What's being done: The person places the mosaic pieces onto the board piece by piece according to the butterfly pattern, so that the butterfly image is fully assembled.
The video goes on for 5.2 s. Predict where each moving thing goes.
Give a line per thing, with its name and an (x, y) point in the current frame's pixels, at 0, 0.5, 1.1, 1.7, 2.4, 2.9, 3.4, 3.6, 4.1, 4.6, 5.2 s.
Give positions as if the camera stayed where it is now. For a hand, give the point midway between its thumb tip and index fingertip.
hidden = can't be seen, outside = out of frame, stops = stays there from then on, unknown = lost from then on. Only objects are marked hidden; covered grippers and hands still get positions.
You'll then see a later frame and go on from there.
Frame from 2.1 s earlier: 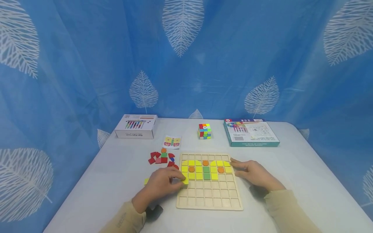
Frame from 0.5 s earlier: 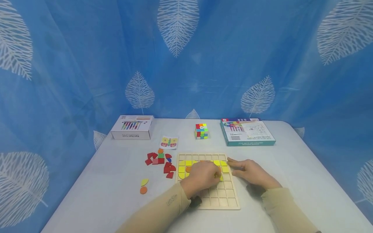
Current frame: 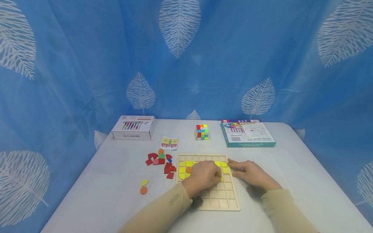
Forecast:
yellow quarter-circle tile: (145, 183) (144, 182) (143, 182) (142, 180) (156, 178) (195, 189) (217, 177) (223, 176) hidden hidden (226, 177)
left hand: (218, 182) (183, 174) (147, 183) (144, 184) (157, 181) (196, 191) (224, 181) (228, 181) (229, 183) (228, 182) (208, 174)

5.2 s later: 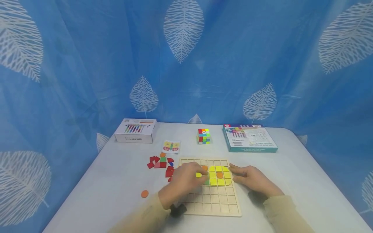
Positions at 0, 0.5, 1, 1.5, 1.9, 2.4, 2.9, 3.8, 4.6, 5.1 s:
red quarter-circle tile: (152, 159) (152, 159) (152, 159) (152, 158) (150, 159) (143, 162) (141, 165) (143, 168) (145, 169) (148, 168)
left hand: (209, 178) (150, 166) (146, 165) (150, 163) (150, 163) (143, 164) (144, 167) (145, 172) (146, 173) (152, 173)

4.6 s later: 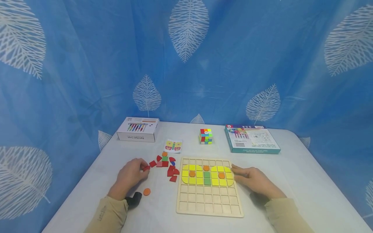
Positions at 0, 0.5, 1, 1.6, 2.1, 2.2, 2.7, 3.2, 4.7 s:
red quarter-circle tile: (147, 168) (150, 167) (177, 184) (182, 187) stops
left hand: (148, 172) (154, 172) (179, 188) (185, 191) (187, 192) (187, 191) (164, 170) (158, 167) (164, 167)

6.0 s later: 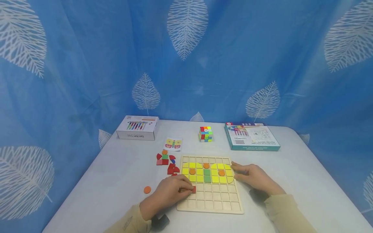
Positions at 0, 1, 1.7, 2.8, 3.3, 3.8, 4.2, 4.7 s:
red square tile: (170, 171) hidden (171, 171) (190, 182) (200, 189) (201, 188) stops
left hand: (195, 193) (184, 177) (172, 175) (191, 185) (204, 195) (203, 193) stops

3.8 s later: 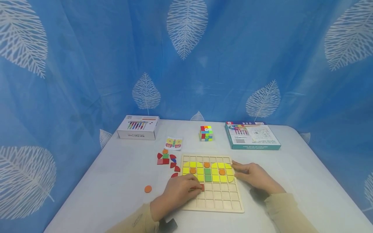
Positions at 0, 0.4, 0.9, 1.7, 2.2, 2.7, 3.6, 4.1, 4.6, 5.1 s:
left hand: (204, 192) (203, 193) (202, 191) (168, 163) (166, 163) (166, 161) (164, 160) (164, 161) (166, 162) (167, 161)

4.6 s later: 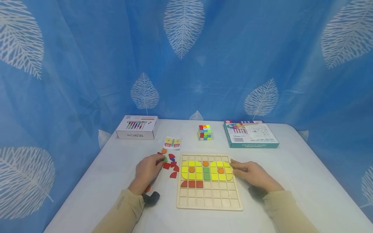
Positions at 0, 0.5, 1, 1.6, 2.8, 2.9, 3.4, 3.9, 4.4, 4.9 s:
green square tile: (165, 159) (165, 158) (194, 176) (208, 186) stops
left hand: (165, 162) (166, 161) (196, 179) (210, 191) (196, 176) (181, 168) (157, 164) (156, 159) (158, 162) (162, 161)

